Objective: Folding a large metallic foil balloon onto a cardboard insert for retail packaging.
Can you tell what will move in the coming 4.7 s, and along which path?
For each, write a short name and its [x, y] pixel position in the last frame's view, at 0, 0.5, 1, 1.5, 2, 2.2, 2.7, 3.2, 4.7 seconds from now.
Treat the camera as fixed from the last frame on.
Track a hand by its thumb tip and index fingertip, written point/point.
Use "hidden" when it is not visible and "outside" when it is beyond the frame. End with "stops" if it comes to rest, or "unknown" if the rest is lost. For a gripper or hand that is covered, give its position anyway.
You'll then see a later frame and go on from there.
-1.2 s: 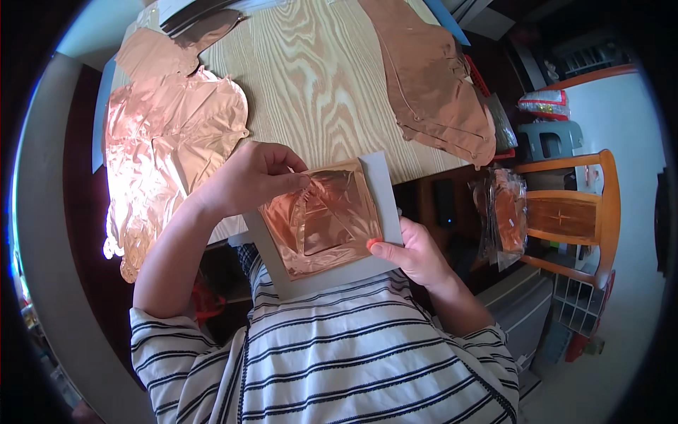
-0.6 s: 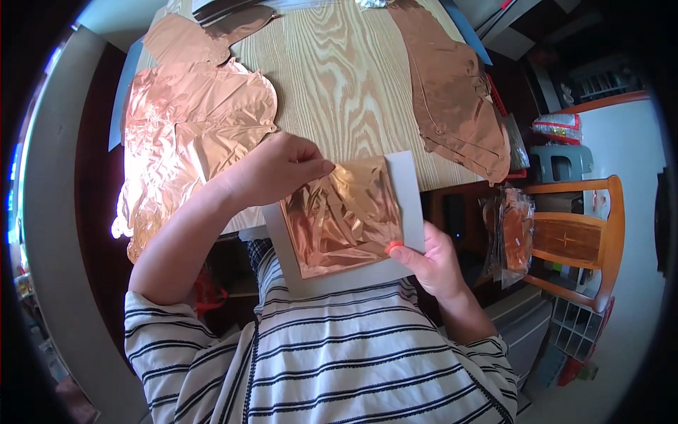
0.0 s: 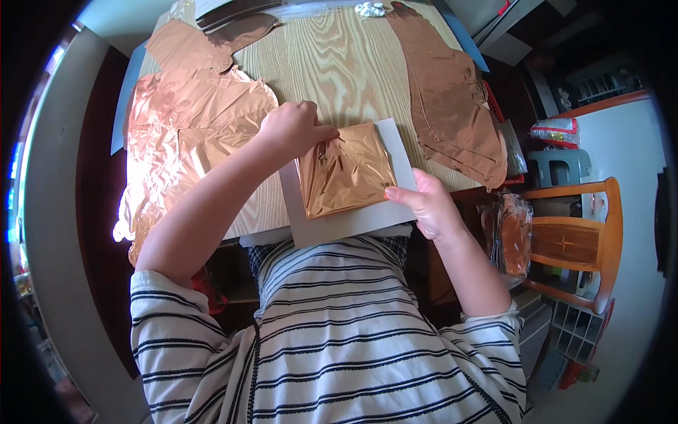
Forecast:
folded copper foil balloon: [345, 171] [336, 158] [326, 157] [321, 158] [317, 160] [315, 161] [321, 162] [324, 161] [331, 185]
gray cardboard insert: [347, 182] [338, 169] [320, 168] [320, 168] [320, 168] [320, 168] [320, 168] [320, 168] [332, 194]
left hand: [334, 134]/[306, 132] [321, 153]/[314, 134] [317, 168]/[312, 127] [308, 170]/[306, 130] [300, 171]/[306, 129] [299, 171]/[306, 130] [297, 173]/[306, 131] [297, 172]/[305, 132] [308, 149]/[305, 148]
right hand: [387, 190]/[383, 173] [373, 173]/[374, 164] [305, 161]/[314, 118] [323, 147]/[335, 111] [317, 163]/[324, 121] [300, 168]/[311, 123] [329, 164]/[342, 120] [327, 118]/[332, 108] [335, 152]/[336, 151]

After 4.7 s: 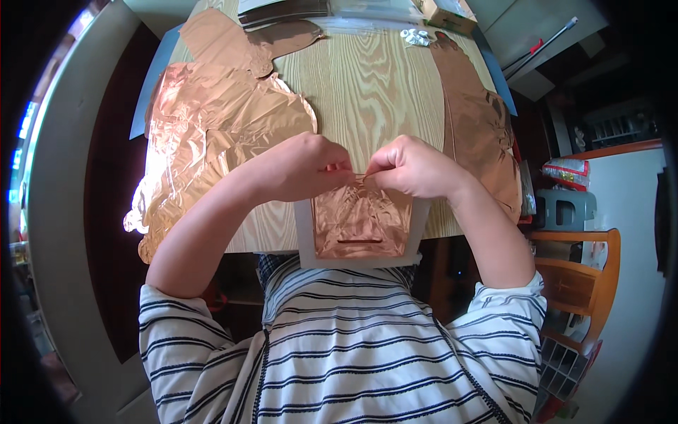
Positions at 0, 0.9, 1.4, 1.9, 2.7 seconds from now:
folded copper foil balloon: [361, 217] [357, 214] [369, 191] stops
gray cardboard insert: [360, 225] [356, 224] [370, 206] [370, 206] [387, 220]
left hand: [345, 180]/[341, 176] [347, 177]/[341, 177] [355, 161]/[343, 142] [372, 206]/[370, 157] [373, 204]/[367, 154]
right hand: [370, 186]/[370, 184] [384, 181]/[387, 185] [394, 157]/[399, 160] [409, 150]/[417, 152] [439, 239]/[429, 238]

